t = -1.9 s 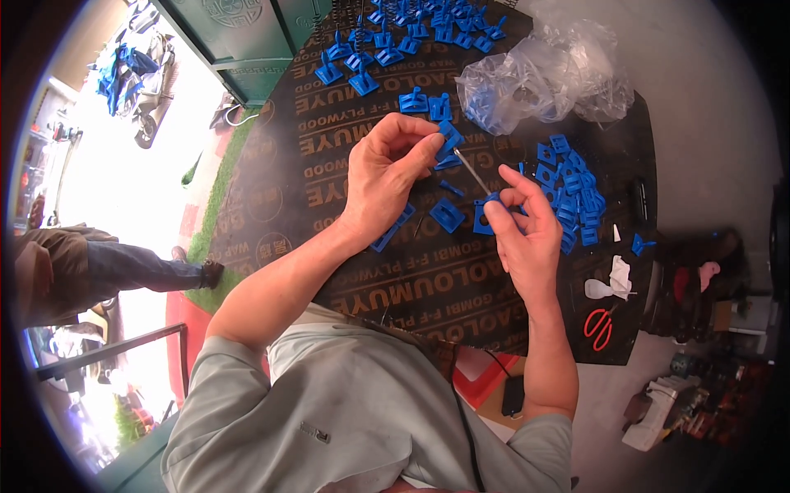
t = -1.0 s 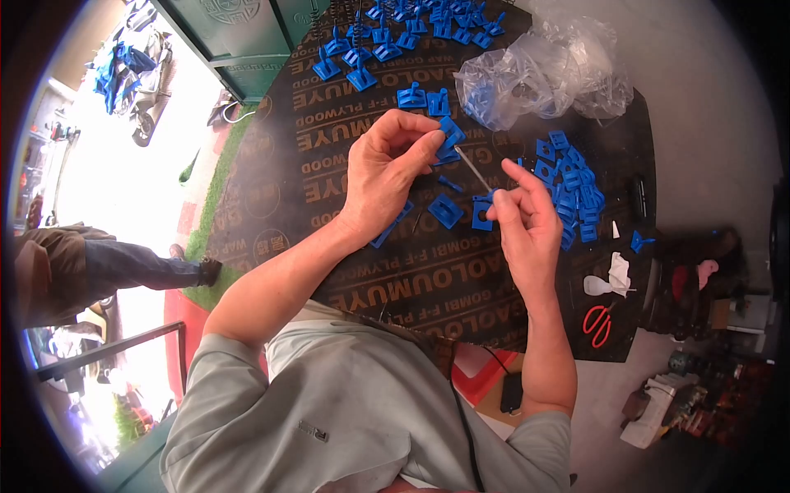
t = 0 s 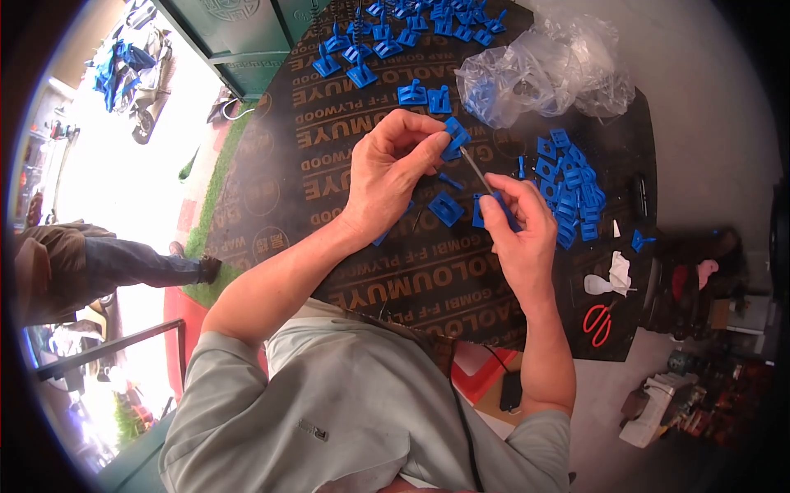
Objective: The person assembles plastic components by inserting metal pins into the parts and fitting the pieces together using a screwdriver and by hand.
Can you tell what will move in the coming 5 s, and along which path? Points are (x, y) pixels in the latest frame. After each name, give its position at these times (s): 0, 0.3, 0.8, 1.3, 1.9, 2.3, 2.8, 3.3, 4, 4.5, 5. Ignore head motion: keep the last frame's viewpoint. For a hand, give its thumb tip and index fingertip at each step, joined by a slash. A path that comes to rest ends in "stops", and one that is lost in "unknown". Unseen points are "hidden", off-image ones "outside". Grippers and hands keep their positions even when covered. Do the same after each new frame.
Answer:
blue-handled screwdriver: (492, 192) (494, 193) (505, 197) (510, 196) (459, 180) (510, 173) (541, 174) (532, 178) (530, 188) (533, 186) (525, 192)
blue plastic base bracket: (454, 136) (458, 139) (470, 157) (478, 167) (418, 110) (434, 107) (472, 176) (471, 184) stops
small blue plastic arm: (451, 181) (451, 181) (451, 181) hidden hidden hidden (495, 167) (487, 170) stops
thin metal screw pin: (462, 148) (465, 151) (477, 171) (483, 183) (480, 185) (479, 187) (477, 189) (477, 197) (481, 195) (479, 196) (475, 198)
left hand: (443, 140)/(442, 132) (444, 143)/(444, 134) (457, 156)/(455, 151) (465, 166)/(463, 159) (418, 108)/(418, 110) (424, 110)/(425, 111) (460, 167)/(463, 163) (462, 177)/(467, 170) (464, 172)/(469, 171) stops
right hand: (485, 201)/(491, 180) (484, 203)/(493, 178) (482, 198)/(494, 186) (487, 193)/(493, 188) (459, 183)/(461, 174) (483, 177)/(479, 159) (508, 169)/(508, 155) (497, 174)/(496, 158) (495, 180)/(499, 164) (497, 176)/(501, 163) (488, 179)/(494, 167)

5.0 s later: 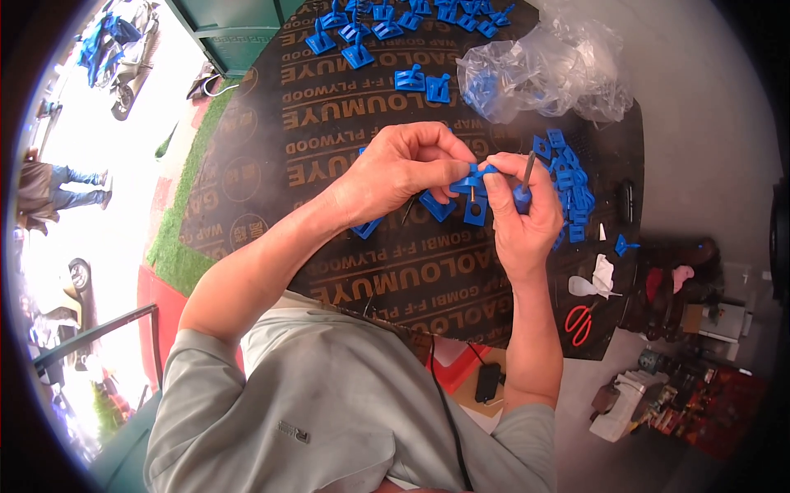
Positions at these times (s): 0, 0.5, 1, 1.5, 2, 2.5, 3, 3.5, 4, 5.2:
blue-handled screwdriver: (523, 191) (519, 183) (502, 184) (527, 180) (528, 177) (522, 179) (516, 180) (513, 179) (529, 178) (499, 186)
blue plastic base bracket: (469, 180) (464, 150) (467, 150) (471, 161) (473, 178) (472, 181) (467, 181) (468, 181) (470, 155) (467, 148)
small blue plastic arm: (486, 170) (472, 133) (476, 135) (482, 147) (482, 172) (479, 173) (472, 172) (470, 158) (469, 145) hidden
thin metal screw pin: (472, 194) (470, 163) (474, 162) (476, 177) (475, 193) (475, 196) (472, 195) (473, 197) (470, 175) (472, 163)
left hand: (465, 167)/(467, 165) (452, 139)/(456, 138) (453, 144)/(456, 137) (460, 154)/(461, 151) (466, 169)/(464, 168) (466, 169)/(464, 170) (463, 169)/(464, 167) (465, 178)/(467, 170) (456, 167)/(460, 143) (452, 146)/(454, 137)
right hand: (486, 175)/(494, 163) (476, 174)/(493, 168) (472, 174)/(484, 175) (493, 168)/(504, 148) (491, 169)/(492, 159) (487, 170)/(488, 163) (478, 174)/(482, 166) (478, 171)/(481, 163) (490, 170)/(498, 167) (472, 171)/(480, 174)

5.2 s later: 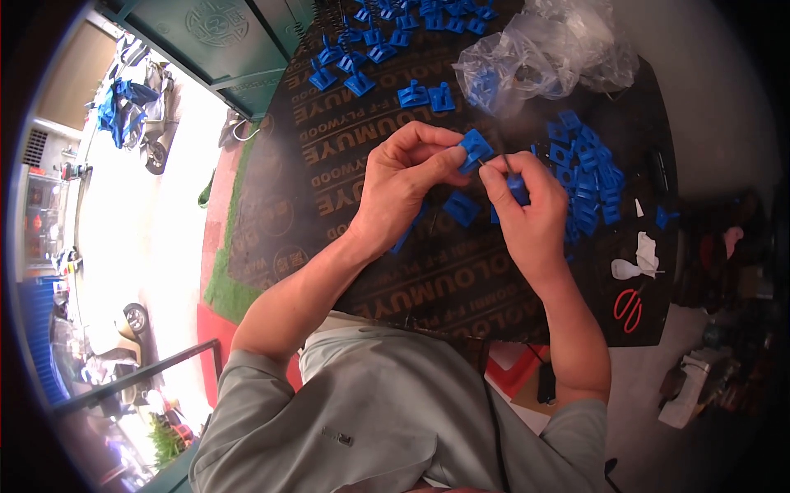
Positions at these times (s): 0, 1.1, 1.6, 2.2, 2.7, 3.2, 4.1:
blue-handled screwdriver: (513, 180) (524, 174) (532, 167) (532, 160) (528, 162) (515, 164) (512, 167)
blue plastic base bracket: (473, 149) (476, 157) (482, 157) (480, 164) (477, 165) (469, 166) (472, 170)
right hand: (483, 171)/(493, 172) (488, 175)/(499, 167) (500, 164)/(506, 162) (507, 153)/(501, 162) (498, 156)/(496, 163) (486, 161)/(487, 171) (483, 168)/(493, 173)

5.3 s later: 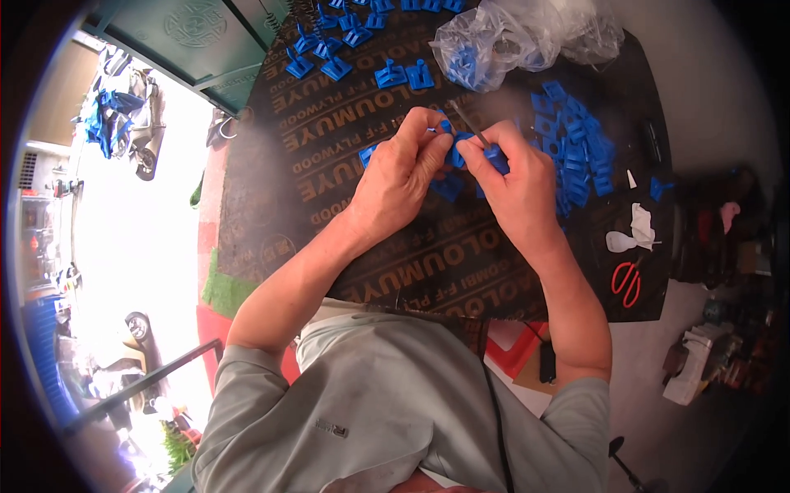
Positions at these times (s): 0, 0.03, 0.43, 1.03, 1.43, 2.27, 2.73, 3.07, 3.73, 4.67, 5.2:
blue-handled screwdriver: (489, 148) (490, 147) (501, 137) (510, 141) (476, 143) (505, 132) (495, 132) stops
blue plastic base bracket: (458, 150) (458, 149) (460, 145) (454, 128) (412, 76) (428, 106) (459, 141) (461, 146) (412, 113) (448, 126) (449, 122)
small blue plastic arm: (446, 127) (446, 126) (464, 122) (462, 114) (402, 60) (415, 83) (446, 127) (462, 130) hidden (446, 107) (449, 103)
left hand: (448, 142)/(442, 131) (447, 142)/(442, 130) (450, 136)/(445, 125) (452, 140)/(448, 116) (397, 87)/(404, 73) (405, 115)/(428, 97) (445, 139)/(459, 113) (450, 143)/(470, 129) (376, 95)/(432, 84) (420, 113)/(447, 95) (429, 114)/(447, 94)
right hand: (464, 144)/(484, 144) (463, 145)/(483, 144) (464, 146)/(462, 135) (477, 138)/(472, 127) (463, 145)/(466, 130) (485, 133)/(491, 112) (470, 144)/(477, 132) (471, 143)/(477, 131) (450, 152)/(455, 142) (480, 125)/(481, 122) (469, 137)/(465, 113)

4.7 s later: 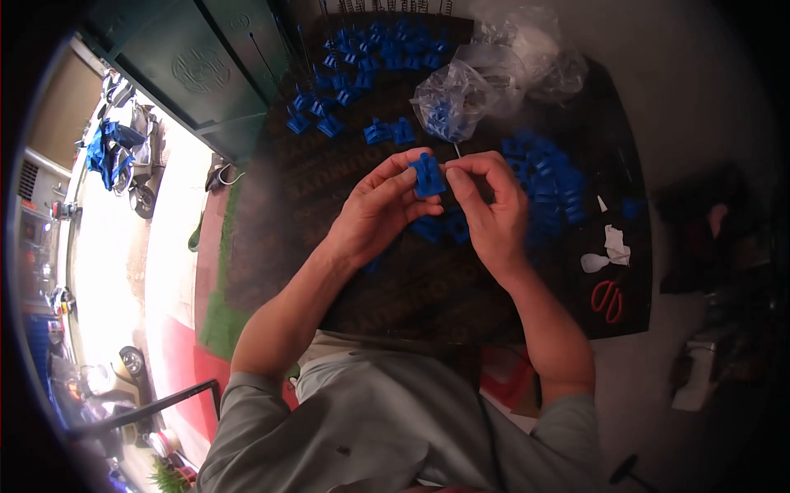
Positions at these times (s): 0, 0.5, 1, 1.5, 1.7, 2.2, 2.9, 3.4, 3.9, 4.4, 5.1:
blue-handled screwdriver: (465, 175) (465, 175) (465, 175) (465, 175) (465, 175) (465, 175) (465, 175) (465, 175) (465, 175) (471, 173) (437, 172)
blue plastic base bracket: (427, 176) (428, 172) (431, 174) (429, 176) (432, 176) (429, 178) (434, 177) (433, 171) (382, 135) (370, 137) (374, 142)
small blue plastic arm: (425, 160) (426, 156) (433, 161) (433, 163) (438, 165) (426, 165) (421, 174) (421, 171) (366, 136) (352, 138) (360, 144)
left hand: (402, 166)/(425, 149) (410, 167)/(426, 148) (416, 177)/(424, 152) (422, 182)/(425, 155) (427, 185)/(428, 157) (418, 180)/(422, 160) (428, 185)/(428, 169) (427, 188)/(426, 163) (380, 150)/(379, 134) (360, 146)/(360, 140) (375, 154)/(368, 139)
right hand: (453, 173)/(453, 171) (444, 184)/(440, 164) (446, 181)/(441, 165) (446, 180)/(438, 169) (446, 180)/(441, 173) (430, 196)/(437, 170) (440, 194)/(440, 171) (446, 180)/(449, 162) (478, 196)/(496, 199) (481, 187)/(493, 183) (451, 194)/(454, 170)

